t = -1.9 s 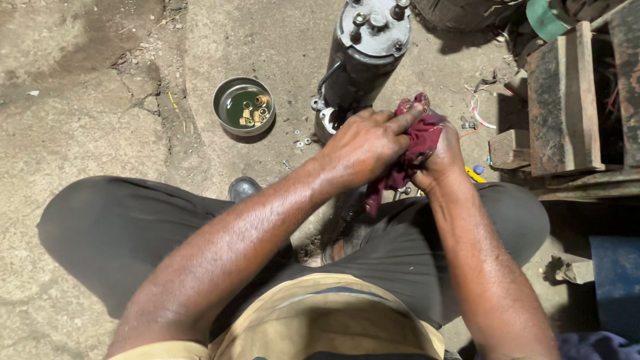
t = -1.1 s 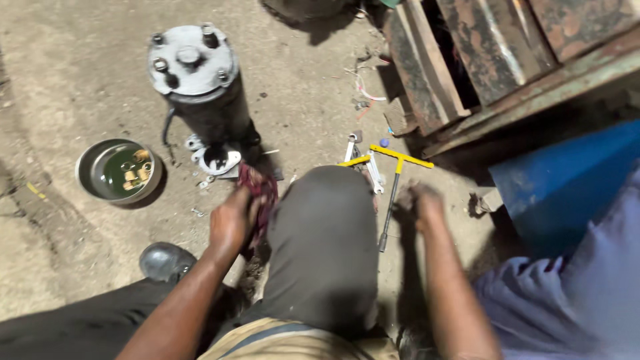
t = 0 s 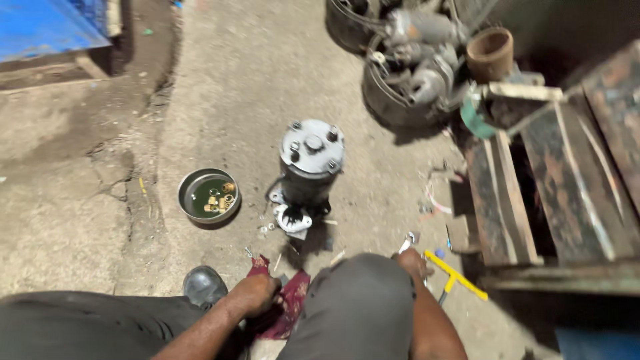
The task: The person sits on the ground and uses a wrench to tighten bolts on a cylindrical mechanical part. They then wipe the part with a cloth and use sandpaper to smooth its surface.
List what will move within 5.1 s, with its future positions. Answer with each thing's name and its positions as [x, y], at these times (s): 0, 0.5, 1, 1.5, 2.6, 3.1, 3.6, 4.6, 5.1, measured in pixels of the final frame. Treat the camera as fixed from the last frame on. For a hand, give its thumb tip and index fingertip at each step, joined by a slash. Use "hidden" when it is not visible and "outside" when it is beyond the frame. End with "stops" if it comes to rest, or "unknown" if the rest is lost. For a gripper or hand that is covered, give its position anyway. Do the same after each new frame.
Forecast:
maroon patterned cloth: [282, 302] [270, 296] stops
long silver ring wrench: [408, 243] [400, 258] [419, 264] [445, 272] [358, 176] [342, 192] [315, 188] [314, 179] [309, 165]
left hand: [280, 300]/[276, 292] [305, 151]/[276, 143] [299, 154]/[288, 153] [292, 148]/[284, 144] [299, 164]/[293, 153] [268, 143]/[254, 120] [284, 152]/[256, 113] [291, 153]/[277, 107] [278, 150]/[259, 119]
right hand: [396, 259]/[402, 260] [398, 249]/[409, 253] [402, 247]/[411, 252] [423, 229]/[427, 231] [404, 128]/[396, 118] [358, 142]/[353, 129] [332, 156]/[345, 132] [329, 138]/[331, 122] [324, 139]/[332, 126]

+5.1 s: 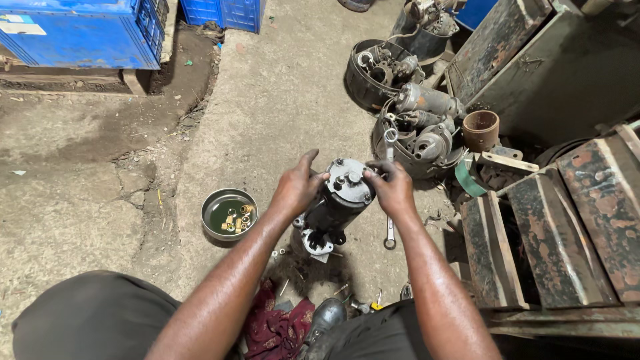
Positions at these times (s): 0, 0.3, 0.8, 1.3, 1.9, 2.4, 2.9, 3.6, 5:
long silver ring wrench: [390, 188] [392, 187] [392, 184] [390, 187] [396, 198] [405, 198] [412, 203] [417, 205] [416, 210]
left hand: [329, 177]/[313, 151] [255, 170]/[248, 162] [232, 210]/[230, 213] [238, 177]/[237, 186] [392, 176]/[383, 163] [373, 161]/[359, 156] [379, 163]/[378, 155] [383, 172]/[382, 161] [310, 341]/[316, 328]
right hand: [365, 174]/[371, 164] [368, 172]/[372, 158] [369, 173]/[373, 164] [368, 177]/[370, 161] [376, 178]/[384, 159] [389, 174]/[392, 165] [400, 173]/[402, 168] [402, 175]/[403, 170] [414, 186]/[410, 174]

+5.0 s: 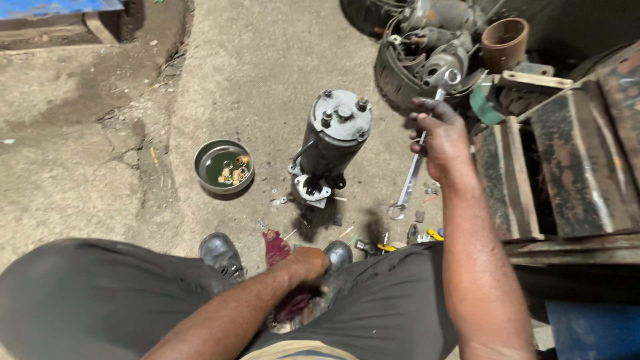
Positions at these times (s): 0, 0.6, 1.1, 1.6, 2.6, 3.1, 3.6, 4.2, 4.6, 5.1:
long silver ring wrench: [423, 146] [376, 129] [217, 71] [200, 77] [230, 93] [240, 83] [235, 89] [251, 82] [249, 85] [269, 87]
small brass hex nut: [362, 103] hidden hidden [367, 117] [357, 115] [353, 116] hidden hidden hidden [362, 103]
left hand: [320, 286]/[325, 274] [376, 152]/[368, 159] [246, 82]/[252, 90] [222, 82]/[230, 91] [246, 92]/[253, 99] [255, 89]/[260, 94] [251, 85]/[257, 94] [266, 75]/[272, 84] [281, 82]/[281, 88] [285, 82]/[286, 90]
right hand: [419, 117]/[414, 104] [386, 102]/[378, 74] [327, 120]/[325, 102] [334, 133]/[356, 126] [330, 148]/[346, 112] [324, 147]/[336, 126] [341, 127]/[350, 102] [358, 106]/[365, 97] [362, 99]/[374, 87] [340, 140]/[382, 97]

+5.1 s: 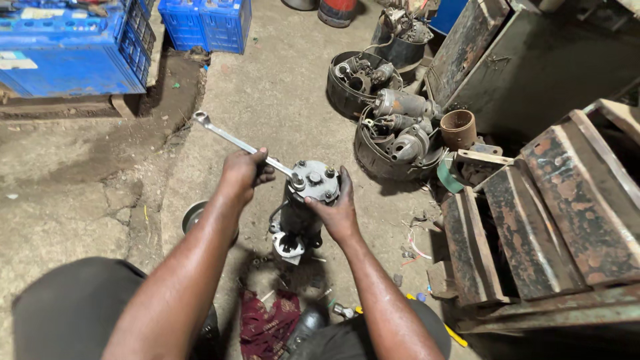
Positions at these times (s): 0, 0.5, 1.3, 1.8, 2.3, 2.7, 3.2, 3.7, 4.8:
long silver ring wrench: [250, 151] [319, 134] [267, 231] [266, 134] [351, 200] [245, 219] [294, 136] [353, 179] [357, 206]
black cylindrical starter motor with silver cap: [305, 206] [304, 199] [297, 202] [301, 200] [299, 194] [301, 206] [302, 200] stops
small brass hex nut: [297, 182] [302, 175] [281, 178] [296, 182] [291, 176] [294, 179] [300, 184] [296, 182] [300, 179]
left hand: [264, 148]/[265, 154] [321, 143]/[314, 142] [280, 278]/[271, 265] [273, 113]/[263, 113] [392, 225]/[391, 217] [239, 226]/[239, 222] [318, 113]/[280, 106] [406, 210]/[377, 177] [378, 222]/[393, 216]
right hand: [306, 199]/[344, 166] [299, 201]/[343, 167] [302, 199]/[330, 174] [313, 189]/[333, 172] [309, 201]/[326, 178] [312, 191]/[331, 175] [315, 188]/[333, 171] [314, 202]/[328, 199] [318, 200]/[343, 176]

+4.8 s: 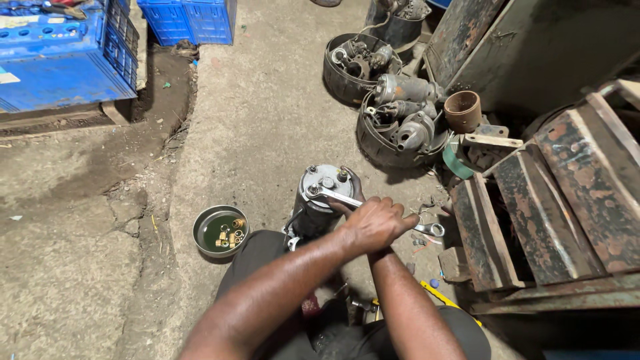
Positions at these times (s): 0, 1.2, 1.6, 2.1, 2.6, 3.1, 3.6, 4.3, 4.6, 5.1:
long silver ring wrench: [376, 211] [369, 217] [284, 171] [397, 176] [300, 202] [363, 132] [395, 158] [402, 207] [387, 228] [371, 231]
left hand: [400, 226]/[414, 218] [414, 262]/[404, 251] [244, 148]/[255, 154] [411, 178]/[423, 172] [270, 204]/[267, 198] [371, 138]/[357, 126] [456, 177]/[429, 137] [474, 245]/[456, 235] [455, 296]/[433, 274] [419, 299]/[405, 283]
right hand: [332, 205]/[355, 177] [326, 196]/[341, 169] [331, 197]/[348, 165] [335, 192]/[342, 172] [329, 200]/[344, 169] [330, 197]/[343, 172] [326, 201]/[353, 184] [329, 201]/[330, 182] [326, 203]/[325, 187] [326, 204]/[335, 176]

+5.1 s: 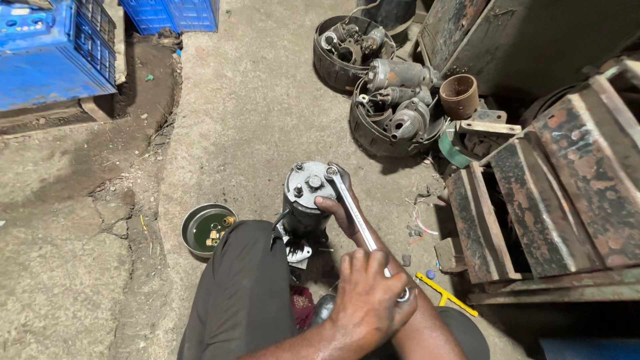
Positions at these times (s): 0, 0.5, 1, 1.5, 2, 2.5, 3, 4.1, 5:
long silver ring wrench: [364, 230] [370, 232] [366, 227] [355, 239] [352, 238] [336, 244] [335, 240] [331, 237] [346, 250]
left hand: [415, 301]/[400, 284] [401, 279]/[394, 269] [390, 229]/[385, 231] [382, 256]/[374, 249] [382, 244]/[365, 234] [365, 256]/[350, 243] [366, 251]/[356, 236] [338, 224]/[343, 240] [341, 235]/[354, 240]

